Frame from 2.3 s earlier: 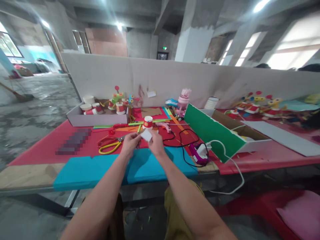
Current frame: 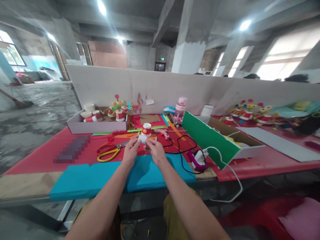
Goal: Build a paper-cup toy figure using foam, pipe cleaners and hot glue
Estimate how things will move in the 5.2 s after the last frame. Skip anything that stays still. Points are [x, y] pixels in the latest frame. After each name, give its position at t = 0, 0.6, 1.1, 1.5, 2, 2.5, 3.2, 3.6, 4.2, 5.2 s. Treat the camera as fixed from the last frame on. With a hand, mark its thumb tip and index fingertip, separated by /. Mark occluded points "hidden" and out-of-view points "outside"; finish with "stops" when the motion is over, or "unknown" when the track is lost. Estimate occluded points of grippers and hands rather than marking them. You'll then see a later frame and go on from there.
small white cardboard piece: [142, 139] [144, 141] [140, 136] [130, 134] [132, 134] [130, 135] [132, 134] stops
pink hot glue gun: [164, 133] [164, 133] [163, 132] [162, 132] [164, 123] [160, 126] [150, 134] [148, 138] stops
left hand: [142, 140]/[143, 139] [145, 143]/[146, 142] [141, 139]/[141, 139] [131, 135]/[132, 136] [133, 135]/[134, 137] [131, 135]/[131, 137] [134, 136]/[135, 137] stops
right hand: [146, 139]/[143, 140] [148, 137]/[145, 138] [165, 132]/[162, 135] [166, 133]/[166, 133] [167, 130]/[169, 127] unknown

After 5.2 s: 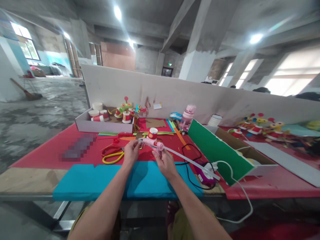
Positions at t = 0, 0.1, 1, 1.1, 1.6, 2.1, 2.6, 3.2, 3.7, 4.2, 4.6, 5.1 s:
small white cardboard piece: [140, 140] [140, 140] [141, 140] [141, 140] [140, 140] [140, 140] [142, 139] [137, 137] [146, 134] [153, 145] [155, 146] [157, 147]
pink hot glue gun: [154, 145] [155, 145] [158, 144] [158, 144] [155, 144] [157, 144] [173, 139] [172, 140] stops
left hand: [142, 142]/[143, 142] [142, 142]/[143, 141] [140, 142]/[142, 142] [140, 142]/[142, 142] [141, 142]/[143, 142] [141, 142]/[142, 143] [142, 141]/[142, 140] [137, 138]/[137, 139] [145, 134]/[148, 137] [152, 144]/[154, 149] [153, 147]/[154, 150] [154, 148]/[156, 150]
right hand: [154, 151]/[153, 146] [154, 151]/[153, 146] [157, 150]/[157, 145] [157, 149]/[157, 146] [155, 151]/[154, 146] [157, 149]/[156, 146] [169, 142]/[169, 144] unknown

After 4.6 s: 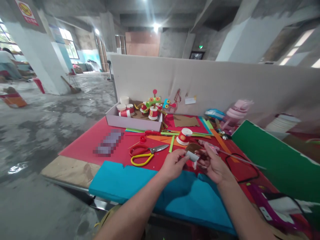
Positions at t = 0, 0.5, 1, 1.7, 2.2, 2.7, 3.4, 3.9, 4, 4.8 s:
small white cardboard piece: [193, 154] [196, 156] [193, 154] [191, 153] [191, 154] [193, 154] [188, 156] [186, 154] [186, 154] [186, 171]
left hand: [192, 156]/[192, 159] [193, 158]/[195, 160] [194, 158]/[190, 162] [193, 157]/[187, 165] [193, 158]/[186, 166] [195, 160]/[189, 166] [189, 157]/[182, 163] [188, 154]/[182, 160] [189, 154]/[183, 161] [186, 169]/[184, 169]
right hand: [203, 141]/[198, 150] [199, 148]/[201, 153] [200, 148]/[201, 152] [196, 150]/[195, 152] [196, 151]/[195, 153] [197, 150]/[195, 153] [192, 152]/[190, 154] [192, 153]/[189, 156] [191, 155]/[190, 157] [190, 171]/[187, 170]

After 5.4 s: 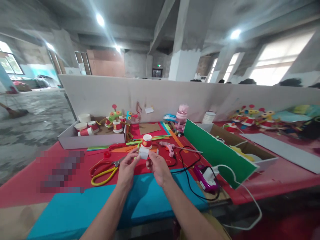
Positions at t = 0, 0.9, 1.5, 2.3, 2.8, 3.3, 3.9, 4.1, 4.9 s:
small white cardboard piece: [143, 153] [141, 160] [141, 160] [144, 158] stops
left hand: [141, 157]/[140, 156] [140, 158]/[136, 164] [138, 157]/[136, 163] [140, 157]/[140, 162] [143, 160]/[141, 161] [144, 161]/[141, 164] [145, 161]/[143, 161] stops
right hand: [149, 152]/[145, 155] [141, 160]/[140, 164] [141, 161]/[140, 164] [144, 157]/[143, 159] stops

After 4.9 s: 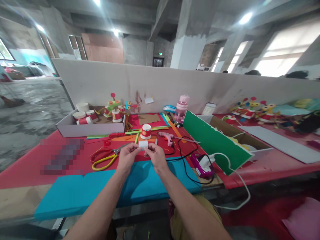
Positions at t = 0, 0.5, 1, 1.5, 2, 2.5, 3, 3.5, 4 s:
small white cardboard piece: [143, 145] [143, 144] [142, 143] [145, 145] [145, 146] [145, 148] [142, 154] [144, 152] [143, 156]
left hand: [143, 147]/[141, 149] [145, 147]/[143, 146] [140, 145]/[138, 145] [141, 146]/[141, 143] [145, 151]/[144, 141] [142, 154]/[145, 144] [143, 157]/[145, 151] [145, 155]/[146, 149] [145, 158]/[145, 147]
right hand: [143, 147]/[144, 147] [144, 146]/[144, 147] [149, 142]/[148, 143] [141, 149]/[143, 137] [142, 149]/[144, 138] [141, 152]/[141, 143] [149, 145]/[149, 140] [150, 146]/[149, 141] [155, 148]/[153, 145]

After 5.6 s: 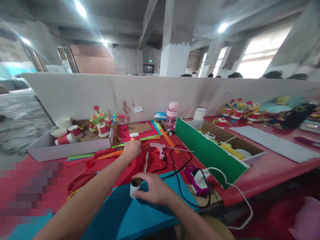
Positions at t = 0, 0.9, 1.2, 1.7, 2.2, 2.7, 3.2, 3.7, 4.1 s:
small white cardboard piece: [135, 187] [144, 176] [134, 198] [127, 211] [129, 214] [128, 211] [127, 205] [124, 193] hidden
wide orange paper strip: [115, 154] [130, 204] [113, 184] [119, 189] [118, 187] [116, 185] [119, 182] [115, 181] [124, 160]
left hand: [140, 148]/[140, 148] [122, 215]/[126, 212] [119, 215]/[121, 215] [117, 223]/[123, 202] [120, 229]/[128, 216] [122, 217]/[124, 221] [119, 208]/[118, 207] [119, 192]/[126, 194] [124, 169]/[129, 160]
right hand: [134, 195]/[130, 181] [146, 178]/[148, 166] [130, 206]/[126, 189] [127, 220]/[129, 205] [131, 216]/[127, 208] [128, 213]/[125, 210] [122, 218]/[122, 208] [121, 206]/[121, 191] [125, 169]/[126, 163]

